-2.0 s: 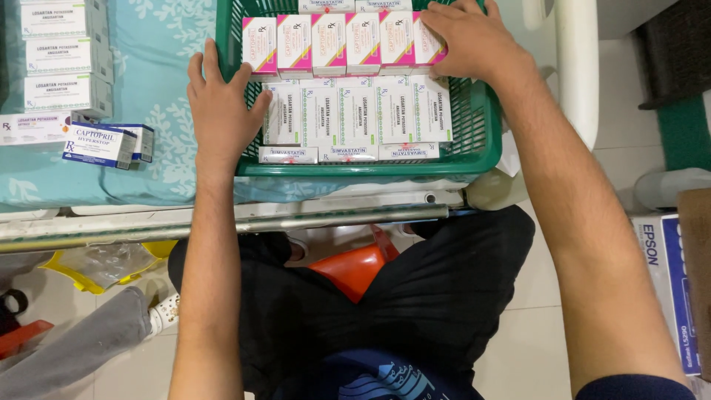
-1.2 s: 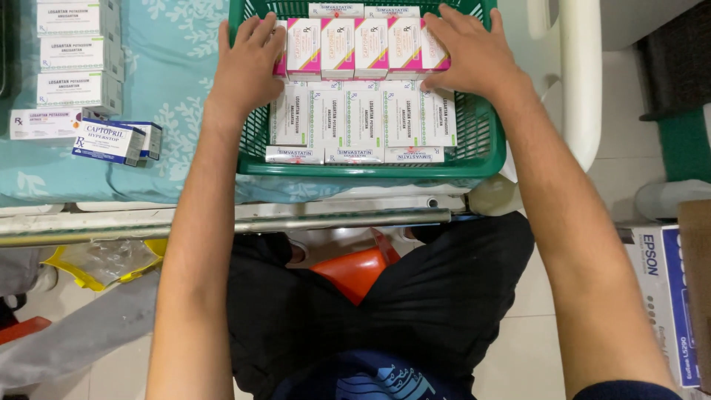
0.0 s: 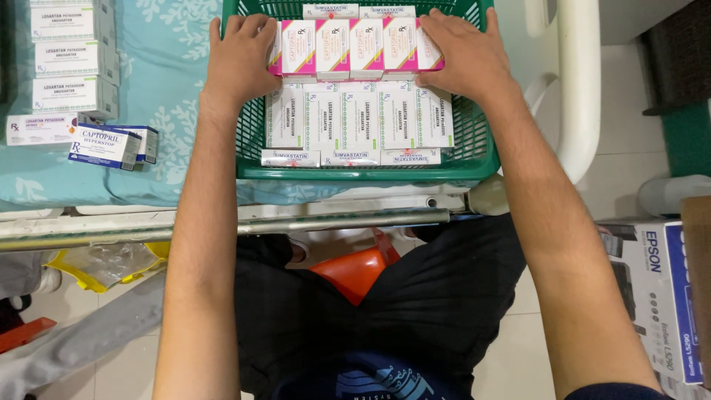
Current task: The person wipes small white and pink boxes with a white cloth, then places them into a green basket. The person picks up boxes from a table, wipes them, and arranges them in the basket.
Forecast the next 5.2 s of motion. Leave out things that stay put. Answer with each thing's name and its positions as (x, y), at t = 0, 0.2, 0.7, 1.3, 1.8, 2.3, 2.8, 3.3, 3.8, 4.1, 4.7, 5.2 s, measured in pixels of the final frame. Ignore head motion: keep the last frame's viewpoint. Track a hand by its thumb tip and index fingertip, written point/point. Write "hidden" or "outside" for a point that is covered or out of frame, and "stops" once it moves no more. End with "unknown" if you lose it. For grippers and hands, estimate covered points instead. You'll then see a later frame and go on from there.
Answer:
white and pink medicine box: hidden hidden hidden hidden hidden outside (187, 7) (162, 12) (349, 97) (370, 126) (375, 131) (380, 136)
white cloth: hidden hidden hidden hidden hidden hidden hidden (485, 90) (506, 68) (520, 100) (362, 112) (413, 146)
left hand: (269, 76)/(273, 24) (269, 77)/(273, 25) (269, 76)/(273, 27) (281, 82)/(271, 13) (216, 48)/(193, 35) outside (206, 16)/outside (176, 32)/(175, 17) (365, 134)/(332, 57) (371, 165)/(360, 81) (385, 167)/(358, 90) (411, 177)/(357, 85)
right hand: (422, 82)/(426, 17) (422, 83)/(426, 17) (421, 83)/(424, 17) (421, 87)/(427, 16) (445, 116)/(464, 74) (462, 150)/(478, 114) (453, 127)/(462, 95) (498, 99)/(499, 81) (511, 88)/(512, 81) (503, 106)/(503, 75) (360, 138)/(370, 81) (420, 135)/(417, 95)

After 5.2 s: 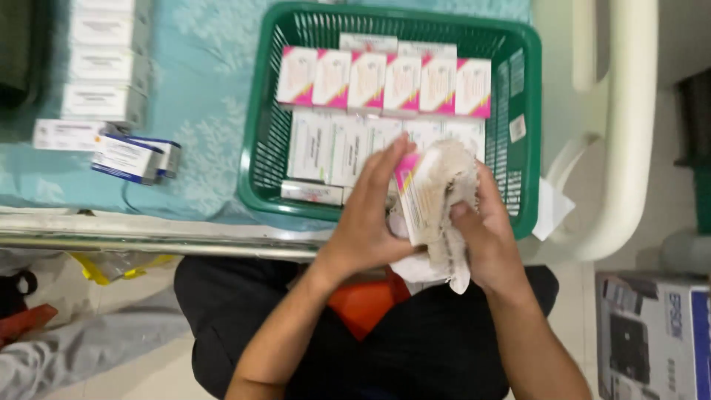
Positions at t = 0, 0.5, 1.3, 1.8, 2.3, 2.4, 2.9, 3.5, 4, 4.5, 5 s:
white and pink medicine box: (416, 198) (404, 202) (382, 174) (331, 206) (277, 261) (290, 245) (341, 216) (403, 182) (431, 217) (424, 255) (415, 277)
white cloth: (447, 211) (441, 197) (399, 206) (376, 202) (317, 179) (314, 176) (386, 220) (445, 228) (485, 225) (475, 237) (454, 242)
left hand: (438, 241)/(404, 144) (416, 238)/(399, 150) (380, 232)/(369, 146) (344, 255)/(298, 167) (304, 281)/(240, 207) (298, 258)/(249, 187) (388, 257)/(367, 169) (422, 229)/(395, 137) (445, 266)/(425, 177) (421, 296)/(421, 207) (416, 308)/(423, 226)
right hand: (458, 203)/(458, 155) (446, 213)/(456, 149) (401, 200)/(407, 154) (374, 204)/(359, 161) (318, 162)/(300, 136) (312, 157)/(285, 112) (396, 206)/(422, 138) (476, 155)/(454, 143) (482, 210)/(477, 190) (451, 256)/(440, 216) (461, 231)/(441, 200)

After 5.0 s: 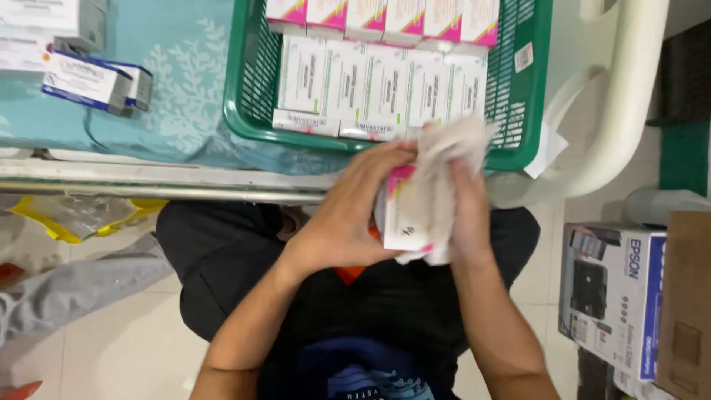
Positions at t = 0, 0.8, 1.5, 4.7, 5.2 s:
white and pink medicine box: (409, 208) (438, 197) (425, 145) (256, 35) (234, 55)
white cloth: (450, 178) (473, 156) (536, 52) (515, 151) (515, 151)
left hand: (412, 242)/(414, 152) (447, 245)/(440, 131) (449, 196)/(400, 88) (263, 84)/(273, 67) (173, 384)/(72, 262)
right hand: (456, 165)/(435, 137) (507, 127)/(459, 95) (570, 66)/(584, 49) (477, 228)/(475, 233) unknown

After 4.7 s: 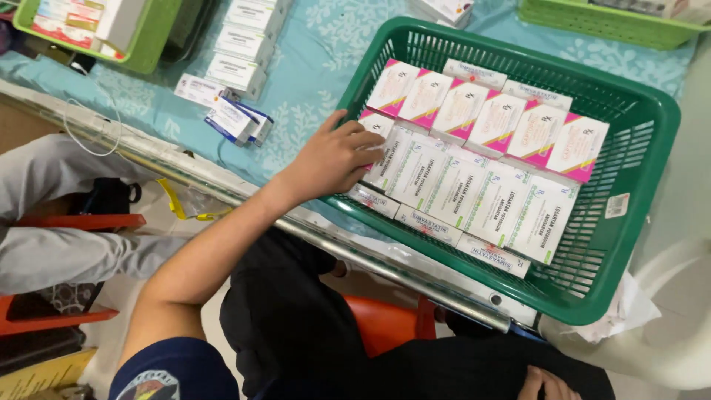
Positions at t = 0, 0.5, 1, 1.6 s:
white and pink medicine box: (372, 133) (348, 145) stops
left hand: (364, 167)/(376, 157) (193, 375)/(183, 257) outside (227, 238)/(226, 217)

